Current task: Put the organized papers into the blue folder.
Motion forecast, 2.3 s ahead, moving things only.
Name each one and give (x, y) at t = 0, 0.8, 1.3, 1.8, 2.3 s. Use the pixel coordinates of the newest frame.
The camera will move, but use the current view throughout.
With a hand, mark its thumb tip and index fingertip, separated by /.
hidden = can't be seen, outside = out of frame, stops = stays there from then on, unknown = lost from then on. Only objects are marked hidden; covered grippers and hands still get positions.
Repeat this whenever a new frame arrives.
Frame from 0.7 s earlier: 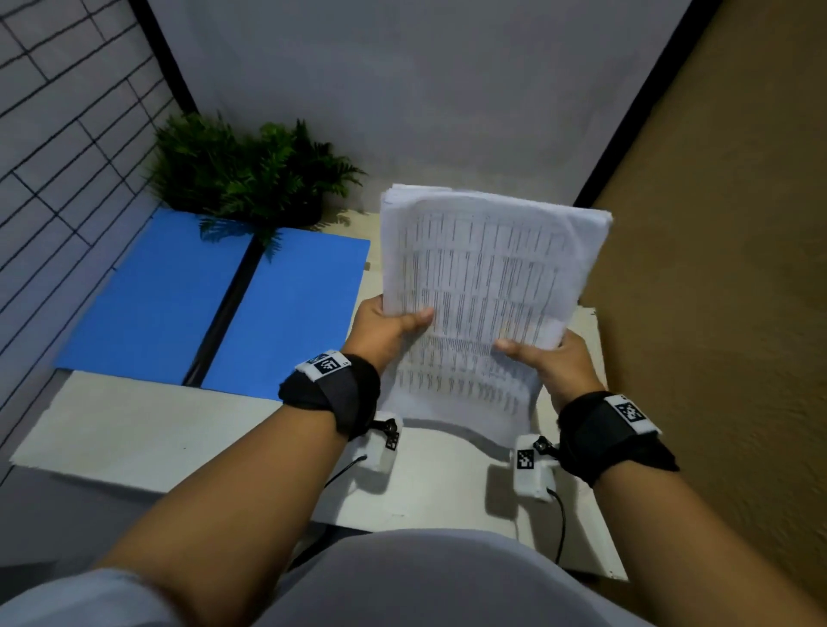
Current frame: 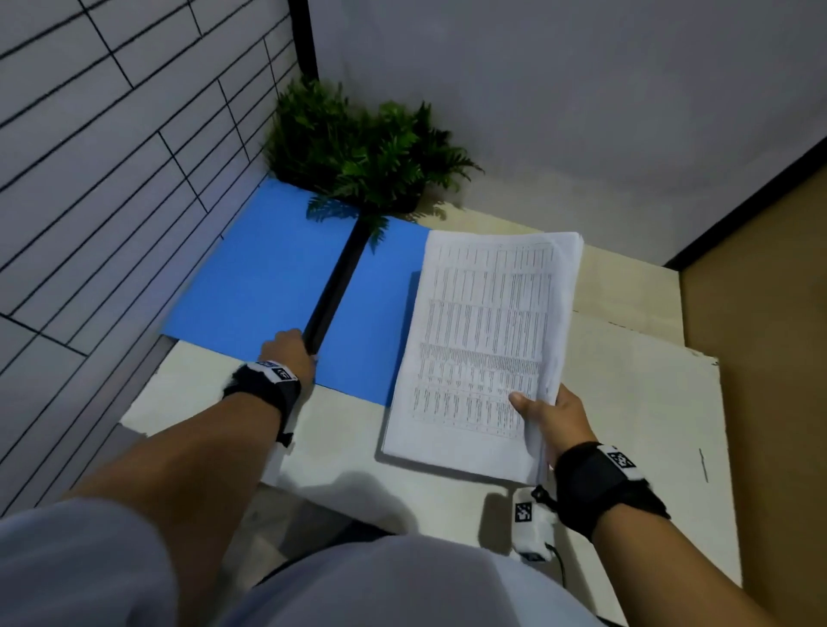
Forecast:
stack of printed white papers: (482, 349) (430, 370) (431, 367) hidden hidden
blue folder with black spine: (336, 291) (363, 366) (358, 377) (431, 385) (394, 371)
left hand: (314, 356)/(298, 352) (262, 390)/(243, 371) (249, 355)/(242, 344) (408, 376)/(390, 353) (343, 372)/(326, 348)
right hand: (513, 398)/(514, 381) (455, 401)/(494, 394) (479, 400)/(496, 389) (507, 384)/(489, 399) (443, 391)/(443, 393)

